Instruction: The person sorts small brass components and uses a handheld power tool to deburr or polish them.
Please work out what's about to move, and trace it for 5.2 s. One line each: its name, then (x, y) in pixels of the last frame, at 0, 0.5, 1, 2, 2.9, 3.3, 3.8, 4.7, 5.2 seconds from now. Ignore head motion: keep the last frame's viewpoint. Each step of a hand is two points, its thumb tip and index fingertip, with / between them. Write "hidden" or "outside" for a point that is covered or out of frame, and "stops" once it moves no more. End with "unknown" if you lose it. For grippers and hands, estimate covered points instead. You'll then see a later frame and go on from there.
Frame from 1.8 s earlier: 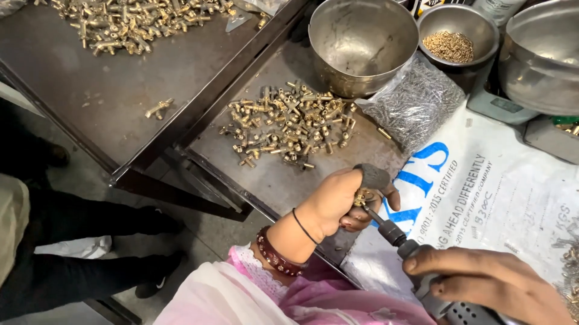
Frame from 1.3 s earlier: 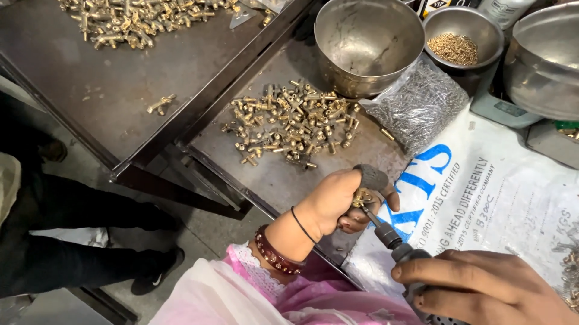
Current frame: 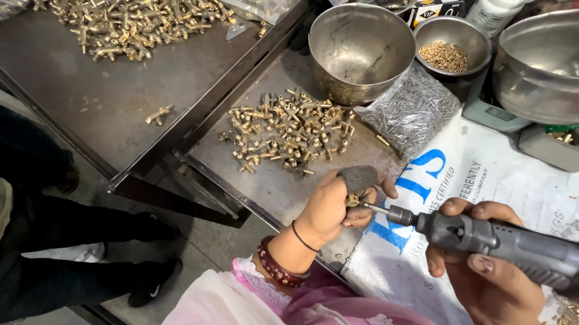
grey handheld rotary grinder: (502, 244) (489, 225) (479, 236) (471, 241) (485, 262) (474, 292) (496, 277) stops
brass valve fitting: (354, 200) hidden hidden (337, 206) (346, 200) (346, 201) (345, 200) (346, 205) (351, 210)
left hand: (364, 170)/(380, 197) (358, 198)/(385, 187) (353, 189)/(373, 180) (338, 179)/(344, 189) (347, 168)/(362, 186) (358, 175)/(369, 196) (354, 173)/(370, 195) (351, 175)/(371, 189) (353, 180)/(371, 186)
right hand: (483, 262)/(477, 212) (479, 220)/(457, 202) (451, 233)/(435, 204) (439, 242)/(431, 209) (439, 271)/(449, 223) (413, 284)/(430, 252) (441, 287)/(459, 240) (453, 285)/(457, 232) (455, 286)/(457, 234)

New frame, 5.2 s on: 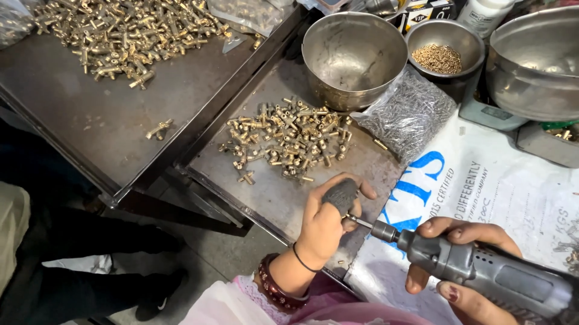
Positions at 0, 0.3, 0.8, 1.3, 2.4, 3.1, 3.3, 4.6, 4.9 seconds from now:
grey handheld rotary grinder: (493, 274) (484, 275) (503, 272) (500, 275) (486, 264) (450, 236) (450, 232) (470, 267) (490, 255)
brass valve fitting: (346, 217) (353, 226) (340, 208) (345, 211) (338, 204) hidden hidden hidden hidden
left hand: (347, 186)/(366, 192) (356, 192)/(377, 203) (341, 175)/(367, 193) (347, 176)/(375, 198) (335, 178)/(350, 187) (157, 90)/(139, 70) (149, 100)/(132, 93) (239, 139)/(245, 128) (323, 161)/(332, 160)
right hand: (451, 287)/(451, 236) (438, 293)/(441, 240) (460, 286)/(463, 235) (446, 288)/(460, 239) (439, 283)/(447, 235) (419, 248)/(420, 213) (435, 232)/(424, 209) (423, 281)/(429, 238) (442, 272)/(447, 223)

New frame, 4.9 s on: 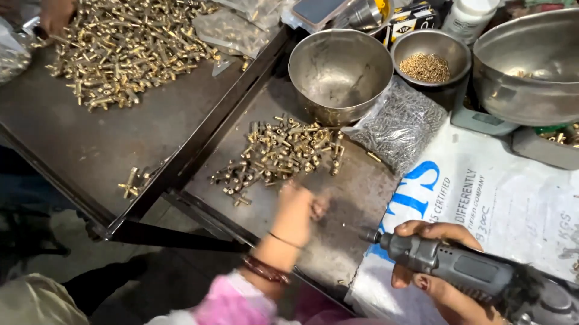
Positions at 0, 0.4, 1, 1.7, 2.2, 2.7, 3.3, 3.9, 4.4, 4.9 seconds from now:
grey handheld rotary grinder: (466, 266) (475, 268) (460, 297) (477, 276) (462, 292) (474, 291) (481, 281) (491, 268) (492, 272) (488, 269)
brass valve fitting: (317, 208) (332, 215) (331, 224) (225, 185) (139, 152) stops
brass valve fitting: hidden hidden hidden hidden hidden hidden (342, 222) (335, 235) (341, 244) (284, 203)
left hand: (309, 176)/(317, 175) (336, 189)/(351, 213) (344, 190)/(358, 212) (168, 124)/(152, 115) (230, 172)/(228, 167) (314, 195)/(329, 166) (342, 193)/(356, 215) (331, 196)/(363, 217) (337, 207)/(364, 215) (279, 165)/(293, 170)
right hand: (422, 285)/(424, 235) (427, 284)/(432, 234) (407, 298)/(423, 261) (429, 287)/(441, 245) (419, 297)/(431, 255) (425, 299)/(437, 255) (434, 293)/(441, 247) (459, 288)/(450, 234) (459, 290)/(446, 236) (460, 289)/(452, 235)

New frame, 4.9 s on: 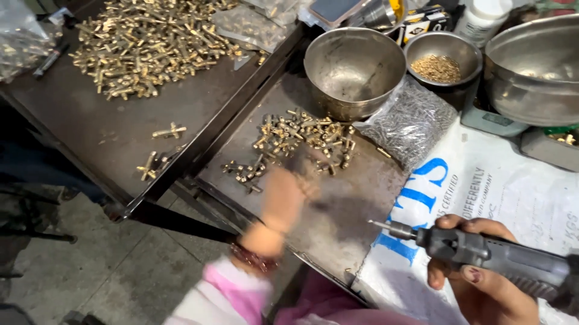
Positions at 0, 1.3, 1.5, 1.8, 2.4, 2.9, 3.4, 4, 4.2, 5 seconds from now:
grey handheld rotary grinder: (502, 259) (492, 260) (487, 265) (493, 270) (497, 256) (490, 258) (493, 259) (477, 259) (483, 258) (488, 269)
brass valve fitting: (306, 183) (155, 136) stops
brass valve fitting: hidden (307, 161) (361, 217) (361, 210) (357, 212) (362, 217) (260, 171) (181, 136) stops
brass valve fitting: hidden hidden hidden hidden hidden hidden hidden (255, 160) (253, 151) (350, 217)
left hand: (295, 153)/(308, 158) (307, 164)/(297, 150) (359, 190)/(362, 207) (361, 189)/(373, 213) (349, 183)/(370, 202) (353, 197)/(373, 201) (203, 123)/(189, 111) (252, 168)/(254, 156) (263, 168)/(267, 150) (347, 185)/(367, 212)
right hand: (473, 278)/(466, 226) (448, 277)/(452, 230) (447, 281)/(452, 233) (450, 285)/(456, 236) (462, 272)/(457, 225) (463, 273)/(456, 226) (459, 272)/(461, 229) (444, 279)/(446, 232) (447, 273)/(448, 229) (446, 284)/(449, 235)

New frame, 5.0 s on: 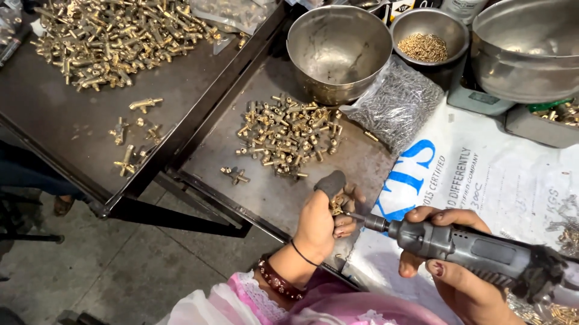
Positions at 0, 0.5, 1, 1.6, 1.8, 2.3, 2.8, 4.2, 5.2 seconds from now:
grey handheld rotary grinder: (478, 251) (456, 302) (441, 306) (483, 278) (479, 277) (483, 272) (486, 274) (502, 267) (494, 275)
brass valve fitting: (338, 205) (342, 207) (346, 220) (340, 210) (344, 213) stops
left hand: (334, 173)/(355, 199) (353, 181)/(366, 208) (361, 194)/(371, 220) (354, 184)/(367, 205) (355, 187)/(368, 205) (349, 193)/(366, 198) (352, 190)/(368, 205) (348, 179)/(374, 208) (354, 189)/(376, 200)
right hand: (436, 268)/(438, 218) (422, 296)/(422, 264) (417, 310)/(407, 286) (429, 286)/(439, 243) (426, 282)/(438, 241) (433, 284)/(443, 239) (432, 284)/(443, 239) (456, 283)/(456, 233) (442, 291)/(450, 241)

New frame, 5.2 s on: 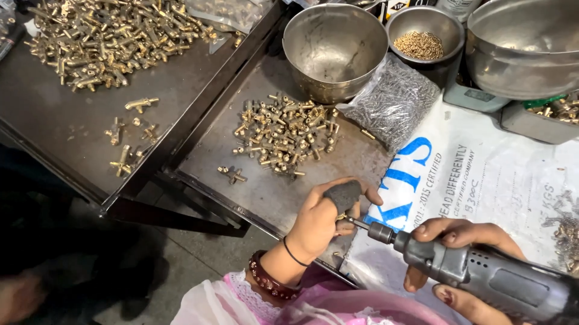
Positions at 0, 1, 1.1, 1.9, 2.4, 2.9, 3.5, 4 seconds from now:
grey handheld rotary grinder: (493, 275) (507, 272) (508, 272) (500, 293) (439, 307) (429, 308) (455, 307) (503, 304)
left hand: (352, 189)/(374, 200) (346, 182)/(366, 207) (343, 178)/(368, 205) (349, 180)/(374, 203) (368, 191)/(383, 218) (374, 205)/(383, 228) (368, 191)/(382, 221) (364, 185)/(380, 213)
right hand: (441, 291)/(449, 241) (462, 291)/(463, 237) (462, 290)/(462, 236) (436, 296)/(447, 259) outside/(414, 308) outside/(404, 310) (457, 321)/(451, 311) (453, 319)/(460, 274)

